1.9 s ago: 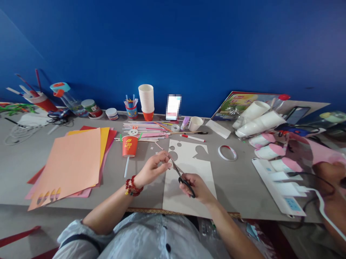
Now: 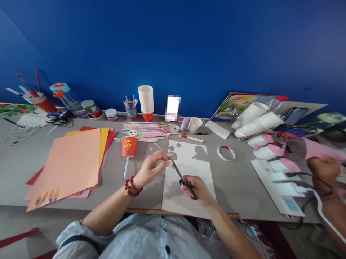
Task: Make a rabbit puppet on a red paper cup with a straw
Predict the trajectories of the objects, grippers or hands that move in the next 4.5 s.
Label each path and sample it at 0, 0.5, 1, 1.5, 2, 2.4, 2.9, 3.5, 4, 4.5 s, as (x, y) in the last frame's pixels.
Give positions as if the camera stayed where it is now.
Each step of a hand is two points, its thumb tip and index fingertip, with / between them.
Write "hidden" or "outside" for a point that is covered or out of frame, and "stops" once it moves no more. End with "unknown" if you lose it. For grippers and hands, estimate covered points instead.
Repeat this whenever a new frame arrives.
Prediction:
black-handled scissors: (183, 180) (183, 180) (184, 180) (185, 178) (187, 158) (188, 157) (191, 158) (188, 163) (194, 158) (192, 167)
white paper scrap with cutouts: hidden hidden hidden (171, 167) (174, 163) (176, 164) (174, 164) (178, 177) (174, 170) (180, 180)
left hand: (170, 161)/(168, 166) (171, 163)/(169, 167) (170, 162)/(169, 165) (169, 160)/(167, 164) (172, 161)/(172, 165) (174, 164)/(172, 166) (167, 157)/(165, 160) (168, 164)/(168, 164) (176, 168)/(170, 171) (181, 178)/(175, 183)
right hand: (178, 185)/(187, 190) (180, 186)/(186, 190) (182, 185)/(187, 190) (181, 184)/(189, 188) (174, 163)/(179, 161) (176, 163)/(180, 160) (181, 164)/(184, 162) (182, 175)/(185, 168) (182, 165)/(184, 163) (182, 174)/(186, 171)

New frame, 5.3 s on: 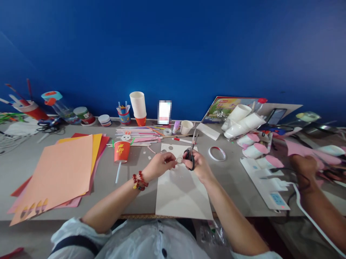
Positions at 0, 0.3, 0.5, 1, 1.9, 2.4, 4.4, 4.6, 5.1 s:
black-handled scissors: (191, 152) (191, 153) (190, 153) (193, 158) (177, 172) (174, 173) (184, 172) (190, 167) (193, 170)
white paper scrap with cutouts: (178, 163) (177, 168) (177, 168) (177, 170) (165, 162) (167, 164) (156, 150) (163, 156) (166, 175)
left hand: (178, 162)/(177, 164) (176, 162)/(173, 167) (174, 164)/(173, 166) (176, 167)/(174, 170) (164, 160)/(161, 163) (166, 161)/(163, 164) (155, 151)/(153, 153) (161, 155)/(159, 156) (166, 172)/(168, 170)
right hand: (181, 160)/(185, 157) (181, 161)/(184, 158) (180, 162)/(183, 159) (181, 163)/(183, 161) (174, 181)/(175, 183) (172, 181)/(175, 185) (181, 180)/(186, 181) (188, 175)/(196, 174) (192, 174)/(201, 175)

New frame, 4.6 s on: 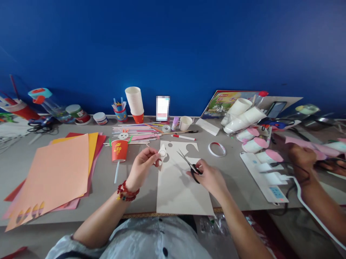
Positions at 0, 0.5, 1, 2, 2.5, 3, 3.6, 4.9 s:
black-handled scissors: (190, 165) (194, 167) (192, 171) (192, 174) (192, 174) (192, 174) (191, 169) (174, 178)
white paper scrap with cutouts: (162, 155) (166, 173) (166, 175) (168, 177) (169, 177) (165, 169) (168, 163) (168, 163)
small clear tape roll: (166, 129) (166, 129) (166, 129) hidden hidden (166, 136) stops
left hand: (160, 154)/(158, 155) (166, 170)/(168, 168) (164, 172)/(166, 172) (165, 175)/(165, 174) (167, 178)/(166, 176) (165, 167)/(161, 168) (167, 164)/(166, 160) (167, 162)/(162, 165)
right hand: (189, 172)/(196, 171) (192, 170)/(201, 171) (196, 173)/(200, 170) (170, 145)/(170, 142) (181, 162)/(180, 160) (167, 139)/(167, 136) (196, 175)/(199, 176) (177, 185)/(174, 185)

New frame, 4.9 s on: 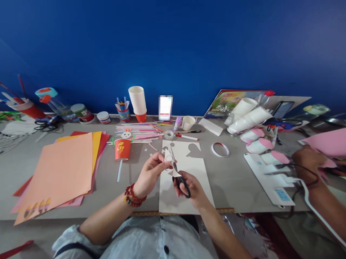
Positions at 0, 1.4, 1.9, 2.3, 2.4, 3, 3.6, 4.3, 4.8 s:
black-handled scissors: (178, 177) (179, 178) (182, 180) (184, 181) (185, 181) (185, 182) (181, 180) (180, 185) (181, 184)
white paper scrap with cutouts: (170, 162) (168, 164) (166, 166) (165, 165) (165, 164) (163, 163) (159, 157) stops
right hand: (180, 184)/(176, 184) (182, 185)/(183, 186) (181, 186)/(187, 188) (183, 187)/(190, 188) (183, 187)/(190, 189) (185, 187)/(192, 191) (180, 188)/(186, 191) (182, 191)/(184, 192) (183, 190)/(185, 191)

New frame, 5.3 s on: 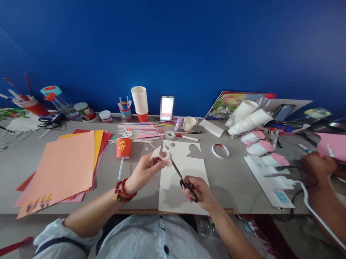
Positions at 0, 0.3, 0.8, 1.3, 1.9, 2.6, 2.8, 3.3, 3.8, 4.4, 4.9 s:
white paper scrap with cutouts: (162, 153) (162, 150) (164, 148) (168, 149) hidden hidden hidden hidden hidden hidden hidden
left hand: (167, 161)/(165, 159) (168, 160)/(165, 165) (167, 159)/(163, 165) (168, 159)/(167, 165) (172, 164)/(171, 172) (169, 165)/(168, 171) (169, 165)/(167, 172) (168, 163)/(166, 171) (169, 165)/(167, 173) stops

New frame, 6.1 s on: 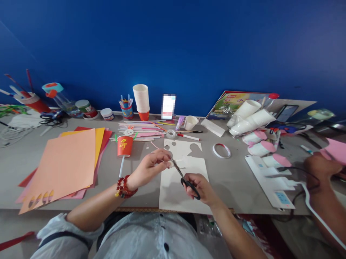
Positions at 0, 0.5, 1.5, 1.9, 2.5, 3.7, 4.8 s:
black-handled scissors: (185, 180) (185, 180) (185, 181) (186, 182) (186, 181) (193, 167) (181, 171)
left hand: (171, 163)/(169, 169) (170, 162)/(168, 168) (171, 162)/(169, 168) (172, 164)/(170, 168) (172, 164)/(170, 168) (161, 176)/(170, 179) (165, 179)/(175, 180)
right hand: (186, 188)/(189, 188) (186, 188)/(188, 189) (186, 190)/(187, 190) (187, 190)/(189, 192) (188, 190)/(188, 193) (196, 172)/(202, 171) (171, 184)/(176, 175)

